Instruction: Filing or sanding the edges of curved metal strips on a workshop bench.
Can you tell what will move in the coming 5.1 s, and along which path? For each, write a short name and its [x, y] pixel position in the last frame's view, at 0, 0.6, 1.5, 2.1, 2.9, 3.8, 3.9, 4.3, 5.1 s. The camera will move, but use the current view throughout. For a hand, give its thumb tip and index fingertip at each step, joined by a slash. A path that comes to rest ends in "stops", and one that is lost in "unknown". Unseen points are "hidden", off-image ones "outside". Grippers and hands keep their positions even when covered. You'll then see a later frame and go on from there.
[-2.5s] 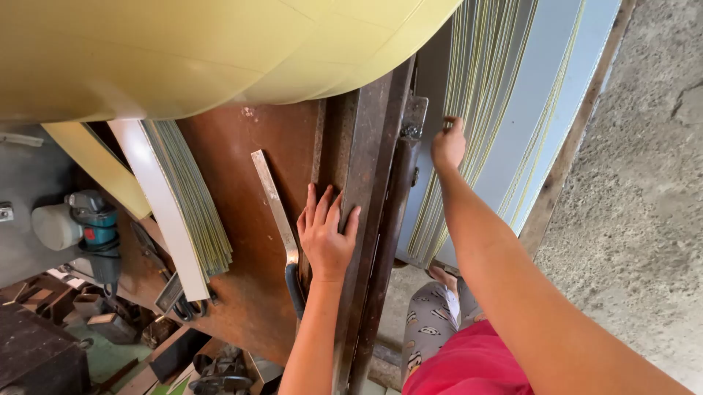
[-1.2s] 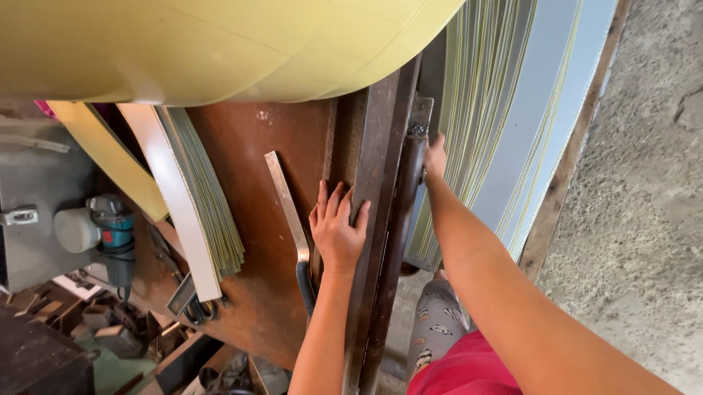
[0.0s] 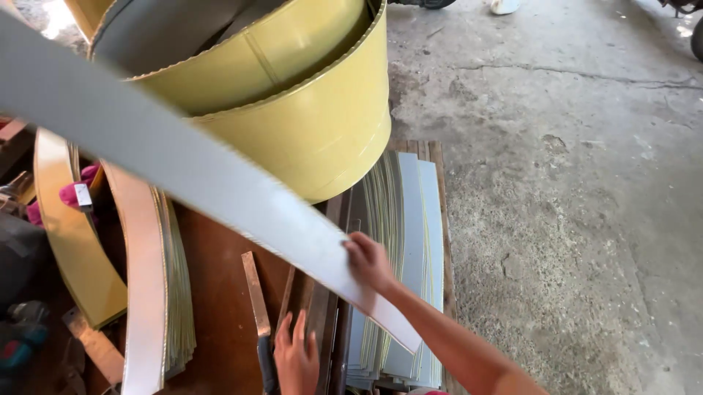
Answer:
flat metal bar tool with dark handle: [261, 318] [248, 305] [271, 325] [283, 294] [288, 293] [293, 305] [287, 300] [292, 301] [309, 290]
curved gray metal strip: [203, 181] [191, 251] [199, 247] [195, 252] [213, 250] [216, 255] [217, 254] [209, 258] [241, 257]
left hand: [312, 334]/[300, 312] [268, 342]/[241, 337] [285, 387]/[272, 376] [298, 350]/[285, 324] [299, 350]/[294, 325] [304, 353]/[295, 330] [299, 347]/[288, 327] [306, 356]/[302, 342] [311, 338]/[306, 329]
right hand: [347, 244]/[341, 249] [315, 257]/[310, 233] [329, 253]/[326, 244] [328, 262]/[323, 265] [345, 269]/[342, 273] [350, 273]/[352, 265] [348, 274]/[356, 243] [316, 302]/[310, 247] [348, 293]/[332, 245]

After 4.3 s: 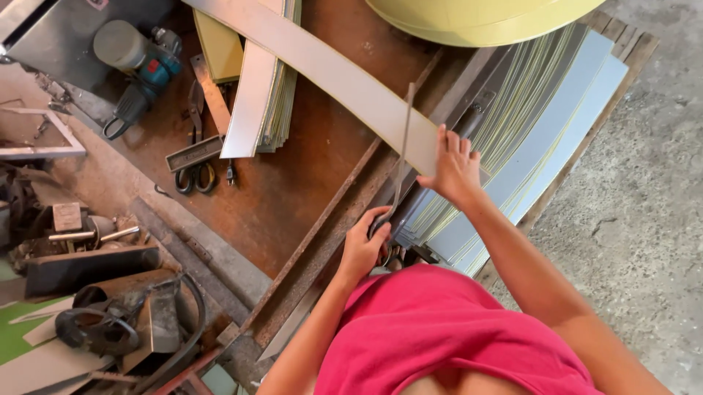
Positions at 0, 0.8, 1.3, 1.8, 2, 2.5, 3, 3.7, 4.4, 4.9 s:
flat metal bar tool with dark handle: [401, 170] [425, 170] [397, 175] [391, 159] [389, 174] [395, 164] [392, 166] [395, 156] [394, 180] [398, 184]
curved gray metal strip: [341, 79] [369, 96] [383, 114] [389, 113] [389, 114] [388, 113] [387, 116] [434, 156] stops
left hand: [389, 226]/[390, 211] [404, 215]/[402, 204] [375, 226]/[389, 201] [372, 215]/[380, 190] [363, 218]/[379, 201] [369, 216]/[381, 192] [377, 211]/[380, 189] [384, 214]/[384, 190] [382, 232]/[386, 211] [389, 237]/[389, 210]
right hand: [419, 183]/[446, 125] [455, 193]/[470, 135] [476, 217]/[479, 161] [481, 221]/[481, 165] [481, 220]/[480, 165] [474, 219]/[479, 163] [436, 190]/[460, 131] [460, 220]/[489, 163] [462, 225]/[486, 168] [423, 188]/[444, 132]

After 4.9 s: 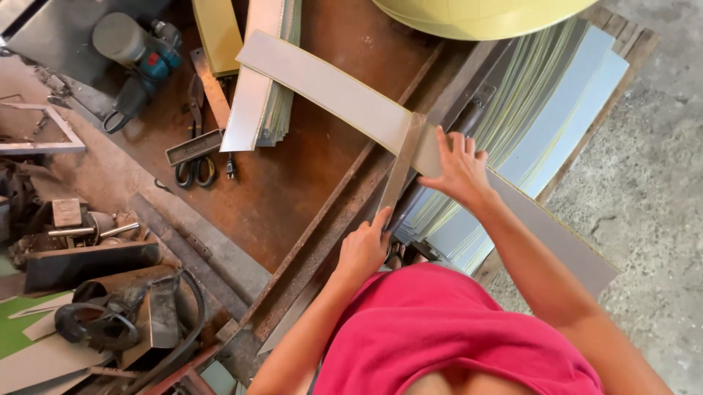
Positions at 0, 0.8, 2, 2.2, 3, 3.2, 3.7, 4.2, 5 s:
flat metal bar tool with dark handle: [397, 181] [402, 161] [396, 161] [398, 172] [402, 170] [397, 176] [393, 176] [369, 151] [341, 166]
curved gray metal strip: [434, 154] [467, 181] [496, 207] [505, 208] [534, 224] [535, 226] [549, 223] [567, 214] [299, 21]
left hand: [388, 234]/[387, 207] [394, 212]/[394, 187] [389, 209]/[390, 187] [388, 221]/[390, 199] [385, 226]/[389, 203] [383, 226]/[385, 204] [378, 224]/[380, 202] [362, 194]/[360, 176] [390, 168]/[386, 154]
right hand: [421, 185]/[442, 128] [463, 224]/[484, 163] [492, 247]/[511, 184] [511, 253]/[525, 189] [576, 301]/[587, 233] [579, 302]/[590, 235] [609, 309]/[615, 240] [640, 308]/[647, 242] [295, 55]/outside

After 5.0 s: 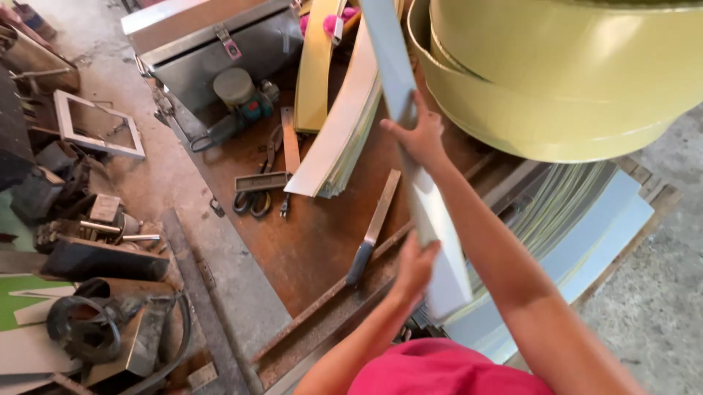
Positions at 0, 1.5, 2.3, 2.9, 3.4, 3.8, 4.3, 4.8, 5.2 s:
flat metal bar tool with dark handle: [376, 225] [376, 225] [376, 225] [376, 225] [376, 225] [376, 225] [376, 225] [373, 208] [371, 211]
curved gray metal strip: [404, 110] [391, 74] [362, 118] stops
curved gray metal strip: hidden hidden hidden hidden hidden [655, 272] [537, 131] [451, 145] [447, 139]
left hand: [438, 241]/[435, 228] [346, 181]/[323, 143] [520, 228]/[524, 204] [509, 223]/[507, 204] [506, 225]/[504, 204] [498, 224]/[496, 203] [423, 223]/[423, 201] [380, 230]/[373, 219] [376, 227]/[372, 218]
right hand: [387, 130]/[420, 93] [424, 228]/[419, 225] [510, 296]/[510, 292] [486, 274]/[498, 273] [503, 271]/[506, 275] [630, 327]/[616, 323] [595, 235]/[581, 247] [484, 152]/[488, 152] [532, 214]/[536, 205]

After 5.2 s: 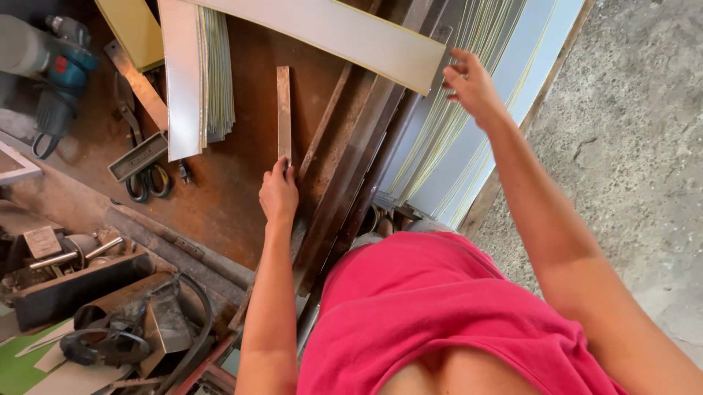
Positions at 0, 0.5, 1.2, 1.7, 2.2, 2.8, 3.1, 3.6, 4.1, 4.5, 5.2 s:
flat metal bar tool with dark handle: [285, 143] [334, 144] [356, 111] [356, 129] [367, 149] [370, 108] [354, 106] [355, 135] [370, 142] [368, 146] [377, 142]
curved gray metal strip: [308, 18] [273, 24] [269, 36] [278, 45] [285, 60] [301, 81] [298, 69] [303, 69] [323, 76] [327, 70] [332, 68]
left hand: [289, 167]/[283, 157] [342, 190]/[331, 167] [359, 184]/[355, 157] [356, 187]/[353, 163] [363, 201]/[360, 178] [362, 190]/[357, 162] [354, 186]/[347, 161] [355, 196]/[353, 171] [363, 200]/[356, 177] [354, 193]/[355, 184] [363, 189]/[363, 183]
right hand: [442, 69]/[447, 51] [416, 107]/[414, 113] [407, 133]/[404, 125] [408, 123]/[404, 120] [446, 139]/[440, 137] [479, 139]/[499, 110] [405, 167]/[433, 98] [418, 171]/[436, 109] [421, 178]/[444, 111] [425, 167]/[442, 105] [417, 168]/[434, 103]

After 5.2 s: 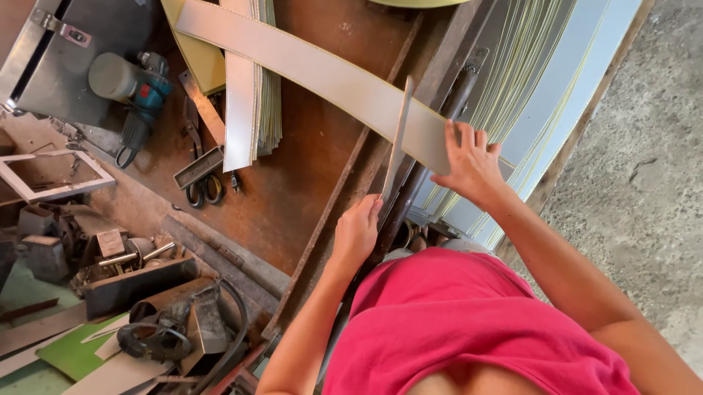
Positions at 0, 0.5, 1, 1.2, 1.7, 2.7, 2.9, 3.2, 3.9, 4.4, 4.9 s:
flat metal bar tool with dark handle: [395, 159] [393, 163] [395, 158] [393, 147] [387, 138] [395, 127] [399, 129] [386, 132] [394, 134] [383, 150] [386, 135]
curved gray metal strip: [354, 90] [347, 91] [349, 90] [378, 103] [368, 93] [398, 88] [407, 95] [406, 98] [425, 103] [414, 113] [428, 127]
left hand: [378, 201]/[379, 197] [380, 204]/[380, 200] [382, 203]/[382, 194] [383, 195]/[386, 174] [370, 197]/[383, 170] [380, 183]/[389, 156] [389, 184]/[395, 154] [387, 185]/[386, 158] [385, 184]/[389, 155] [380, 200]/[382, 171] [382, 198]/[383, 168]
right hand: [433, 185]/[451, 123] [431, 185]/[447, 124] [440, 181]/[455, 121] [473, 185]/[488, 115] [416, 150]/[432, 83] [427, 139]/[438, 68] [419, 136]/[430, 69] [425, 139]/[432, 72] [445, 149]/[448, 79] [420, 155]/[433, 85] [430, 162]/[435, 99]

